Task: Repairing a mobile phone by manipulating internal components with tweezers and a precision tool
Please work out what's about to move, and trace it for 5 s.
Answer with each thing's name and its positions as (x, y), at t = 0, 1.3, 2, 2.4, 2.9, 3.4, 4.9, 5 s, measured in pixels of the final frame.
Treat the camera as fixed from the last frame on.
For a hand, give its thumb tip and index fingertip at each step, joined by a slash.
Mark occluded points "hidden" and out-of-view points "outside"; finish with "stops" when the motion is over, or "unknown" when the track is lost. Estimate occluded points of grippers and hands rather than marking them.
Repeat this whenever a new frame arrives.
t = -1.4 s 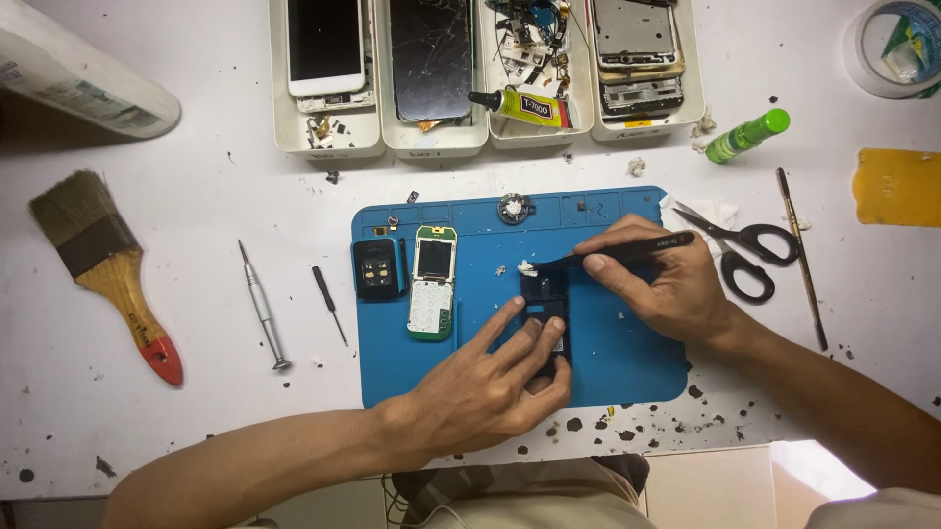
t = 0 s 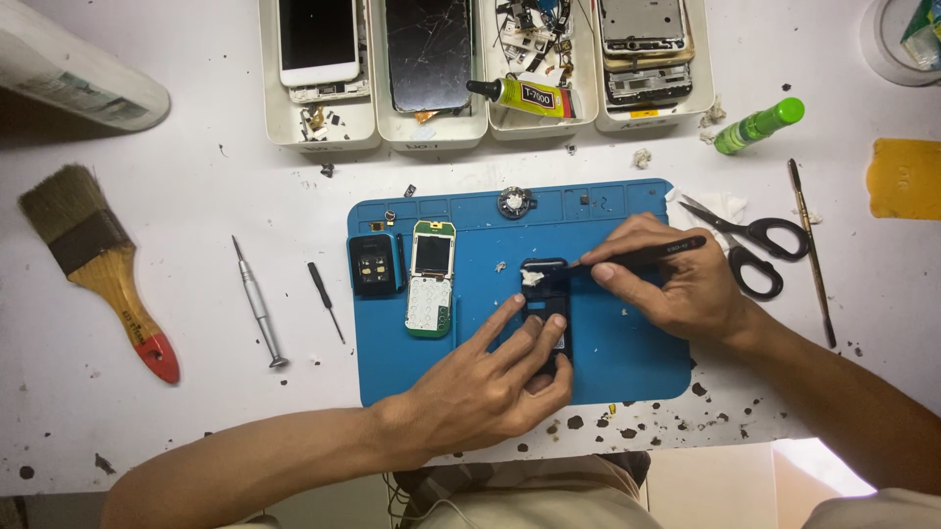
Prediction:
black tweezers: (629, 257) (637, 255) (644, 255) (642, 273) (639, 261) (638, 267) (627, 262) (627, 271)

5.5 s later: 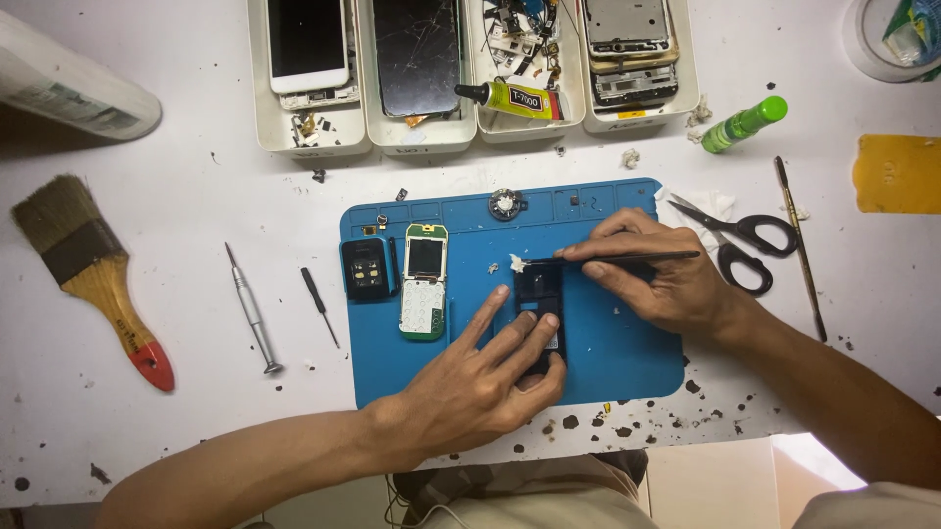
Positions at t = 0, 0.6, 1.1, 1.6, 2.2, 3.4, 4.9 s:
small white tissue wad: (518, 263) (520, 266) (522, 285) (524, 260) (530, 267) (525, 257) (522, 281)
left hand: (545, 364)/(553, 361) (547, 364)/(553, 360) (546, 366)/(555, 361) (547, 366)/(555, 362) (548, 368)/(554, 362) (546, 370)/(553, 358) (556, 381)/(559, 358)

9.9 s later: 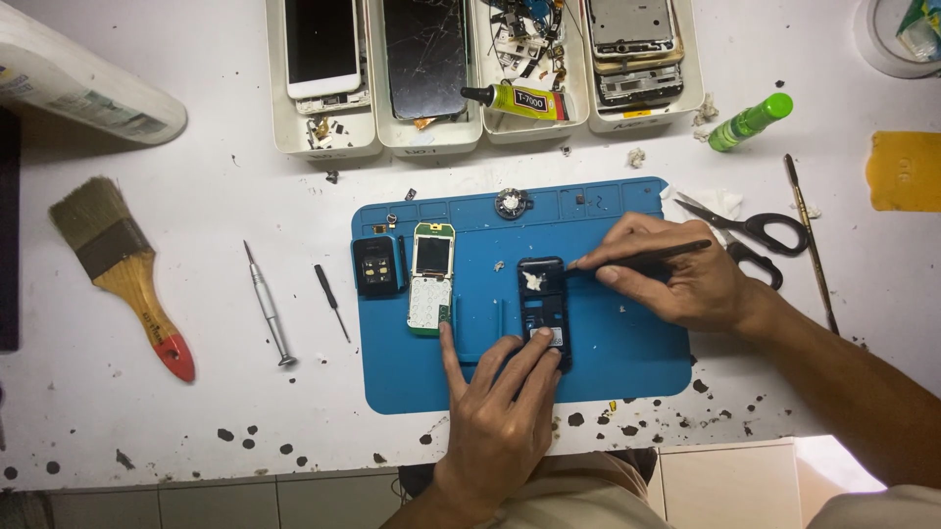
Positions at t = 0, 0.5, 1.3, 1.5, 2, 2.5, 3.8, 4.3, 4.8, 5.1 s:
small white tissue wad: (532, 281) (530, 261) (527, 288) (527, 265) (524, 265) (522, 283) (538, 271) (533, 285) (548, 266) (547, 260)
right hand: (601, 277)/(581, 260) (600, 263)/(580, 244) (594, 287)/(574, 266) (597, 271)/(579, 250) (595, 272)/(576, 251) (591, 288)/(574, 265) (620, 264)/(595, 253) (602, 286)/(582, 265) (620, 266)/(600, 251) (622, 266)/(596, 261)

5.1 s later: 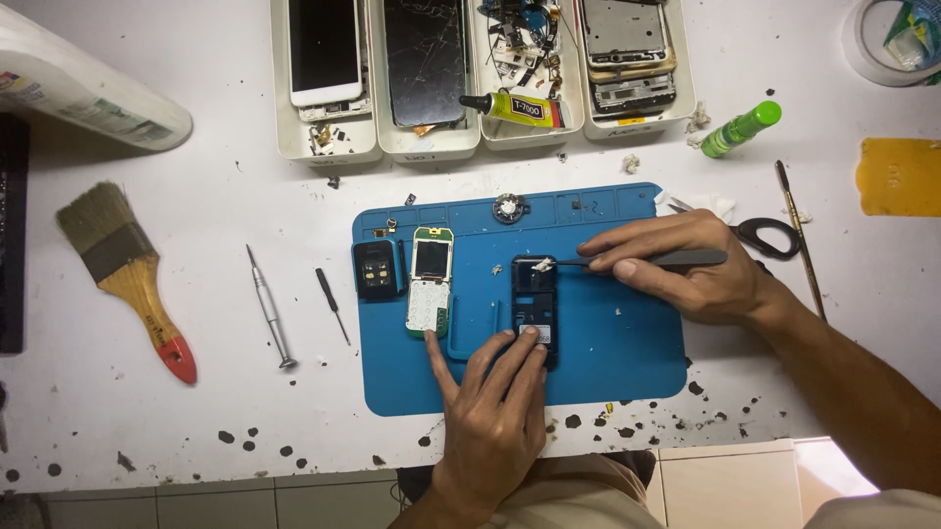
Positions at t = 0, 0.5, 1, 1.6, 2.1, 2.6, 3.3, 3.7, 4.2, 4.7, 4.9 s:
small white tissue wad: (543, 264) (542, 265) (544, 273) (543, 281) (540, 257) (541, 271) (547, 266) (550, 286) (553, 282) (552, 266) (553, 271)
right hand: (616, 269)/(590, 265) (615, 269)/(608, 253) (627, 284)/(612, 261) (629, 289)/(615, 267) (622, 275)/(608, 252) (623, 285)/(611, 262) (628, 281)/(616, 259) (631, 292)/(617, 273) (634, 288)/(620, 268) stops

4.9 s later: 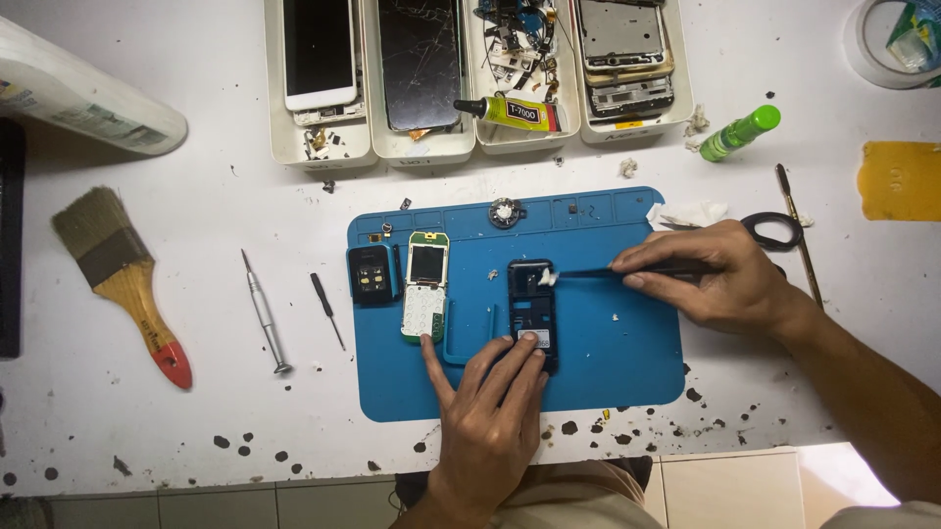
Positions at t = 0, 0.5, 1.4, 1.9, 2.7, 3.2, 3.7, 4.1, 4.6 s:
left hand: (547, 380)/(548, 356) (547, 380)/(548, 356) (546, 380)/(549, 356) (547, 379)/(547, 356) (547, 380)/(548, 356) (546, 380)/(547, 356) (547, 381)/(547, 356) (541, 388)/(548, 364) (561, 427)/(543, 379)

